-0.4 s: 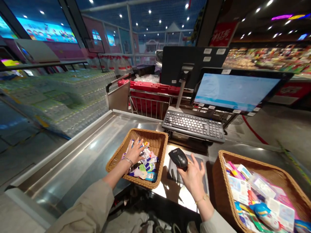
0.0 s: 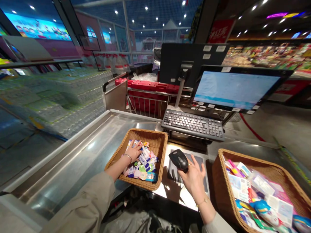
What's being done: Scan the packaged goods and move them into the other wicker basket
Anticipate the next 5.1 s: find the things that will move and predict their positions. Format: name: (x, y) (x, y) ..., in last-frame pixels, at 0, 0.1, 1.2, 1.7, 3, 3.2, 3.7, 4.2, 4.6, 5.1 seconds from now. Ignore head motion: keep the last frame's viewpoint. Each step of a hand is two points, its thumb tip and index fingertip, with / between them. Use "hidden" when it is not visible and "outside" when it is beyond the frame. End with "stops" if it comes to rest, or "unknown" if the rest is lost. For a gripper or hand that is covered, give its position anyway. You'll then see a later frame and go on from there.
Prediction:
black handheld barcode scanner: (179, 160) (180, 161) (183, 163) (186, 162) (199, 158) (200, 158) (204, 159) (232, 167) (269, 183) (306, 204)
white candy stick with purple ends: hidden hidden (144, 155) (147, 151) (185, 139) (188, 140) (192, 140) (211, 143) (233, 153) (246, 164)
left hand: (138, 160)/(141, 155) (138, 158)/(140, 155) (142, 162)/(141, 155) (143, 154)/(142, 151) (180, 143)/(178, 141) (182, 143)/(181, 141) (187, 143)/(185, 142) (205, 146)/(203, 144) (230, 156)/(227, 152) (244, 164)/(242, 160)
right hand: (181, 169)/(180, 165) (182, 169)/(182, 164) (185, 172)/(184, 169) (188, 172)/(187, 166) (203, 169)/(201, 160) (205, 170)/(202, 161) (208, 171)/(205, 162) (233, 177)/(237, 170) (272, 196)/(277, 191) (307, 213)/outside

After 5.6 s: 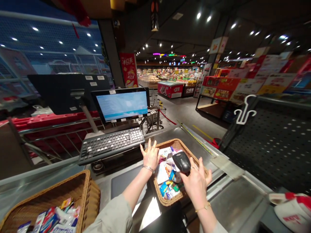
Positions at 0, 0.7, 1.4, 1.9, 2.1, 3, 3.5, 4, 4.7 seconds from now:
black handheld barcode scanner: (182, 162) (164, 162) (127, 174) (113, 184) (111, 186) (114, 183) (112, 184) (110, 185) (109, 187)
white candy stick with purple ends: (165, 151) (157, 158) stops
left hand: (160, 154)/(160, 151) (145, 156)/(143, 147) (91, 186)/(88, 176) (55, 216)/(54, 204) (49, 225)/(51, 210) outside (58, 232)/(67, 220) (52, 228)/(54, 219) (73, 223)/(78, 223)
right hand: (183, 170)/(188, 160) (165, 168)/(169, 159) (130, 181)/(133, 169) (116, 192)/(119, 181) (114, 194)/(116, 184) (115, 192)/(118, 185) (114, 192)/(118, 184) (112, 193)/(116, 187) (110, 195)/(114, 187)

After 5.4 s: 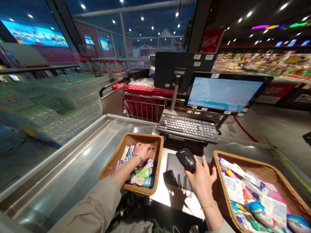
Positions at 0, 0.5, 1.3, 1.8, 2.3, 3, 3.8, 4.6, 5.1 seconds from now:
black handheld barcode scanner: (186, 160) (182, 160) (192, 165) (191, 163) (191, 163) (197, 164) (204, 166) (226, 174) (262, 191)
white candy stick with purple ends: hidden (143, 158) (147, 158) (149, 150) (154, 141) (180, 144) (189, 143) (207, 145) (228, 153)
left hand: (151, 151)/(150, 151) (133, 157)/(129, 152) (144, 163)/(145, 158) (145, 153)/(146, 150) (148, 146)/(150, 140) (175, 148)/(176, 142) (184, 148)/(185, 142) (203, 150)/(203, 143) (223, 155)/(225, 149)
right hand: (189, 168)/(189, 164) (185, 168)/(186, 163) (194, 173)/(195, 169) (194, 173)/(194, 170) (194, 172)/(194, 167) (201, 176)/(200, 169) (210, 179)/(207, 167) (232, 188)/(237, 175) (268, 206)/(278, 196)

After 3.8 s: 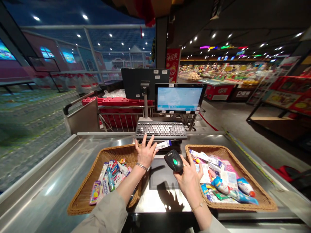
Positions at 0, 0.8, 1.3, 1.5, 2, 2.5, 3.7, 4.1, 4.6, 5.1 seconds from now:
black handheld barcode scanner: (174, 161) (190, 163) (213, 168) (226, 171) (240, 177) (215, 166) (167, 161) stops
white candy stick with purple ends: (163, 145) (177, 143) (192, 146) (198, 152) (202, 171) stops
left hand: (158, 150)/(158, 144) (172, 147)/(172, 141) (187, 148)/(188, 143) (193, 151)/(194, 147) (203, 160)/(215, 159) (189, 157)/(194, 149) (124, 166)/(127, 159) (113, 170)/(117, 164) (110, 175)/(114, 177) (112, 176)/(115, 178)
right hand: (179, 171)/(177, 162) (196, 173)/(197, 161) (218, 178)/(222, 168) (231, 180)/(234, 172) (243, 185)/(250, 178) (217, 174)/(223, 166) (170, 169)/(171, 163) (168, 169)/(168, 163) (165, 168)/(166, 163) (167, 168)/(169, 165)

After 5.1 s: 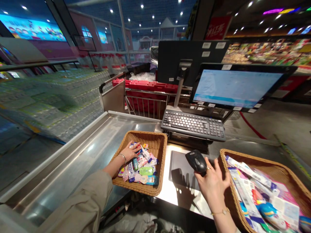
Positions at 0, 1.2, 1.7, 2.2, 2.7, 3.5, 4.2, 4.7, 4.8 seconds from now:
black handheld barcode scanner: (196, 162) (198, 161) (198, 160) (201, 162) (202, 164) (201, 166) (202, 166) (213, 168) (215, 169)
light blue candy tube: (136, 163) (152, 145) (170, 143) (181, 144) (183, 145) (183, 147) (184, 147) (193, 146) (196, 147)
left hand: (136, 157)/(138, 159) (149, 147)/(148, 144) (166, 145)/(165, 140) (175, 145)/(174, 141) (178, 147)/(176, 142) (178, 148)/(177, 143) (178, 148)/(178, 144) (185, 146)/(186, 142) (189, 147)/(189, 142)
right hand: (198, 171)/(200, 166) (203, 171)/(202, 163) (204, 171)/(202, 162) (207, 174)/(205, 165) (209, 176)/(206, 170) (208, 179)/(205, 170) (210, 179)/(206, 170) (221, 182)/(221, 168) (223, 183)/(224, 169)

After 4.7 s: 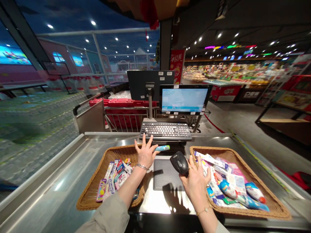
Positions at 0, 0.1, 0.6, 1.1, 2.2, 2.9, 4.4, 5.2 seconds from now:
black handheld barcode scanner: (179, 163) (181, 164) (197, 167) (216, 169) (239, 175) (198, 162) (159, 163) (160, 159)
light blue candy tube: (162, 148) (164, 148) (178, 149) (190, 153) (209, 180) stops
left hand: (158, 150)/(158, 146) (161, 150)/(161, 146) (176, 151)/(174, 146) (189, 154)/(188, 149) (210, 164)/(216, 157) (179, 157)/(177, 145) (119, 164)/(118, 156) (125, 169)/(125, 160)
right hand: (186, 172)/(185, 161) (187, 173)/(187, 161) (202, 176)/(203, 165) (220, 179)/(223, 170) (242, 183)/(246, 176) (201, 170)/(205, 161) (163, 170)/(163, 166) (163, 165)/(164, 163)

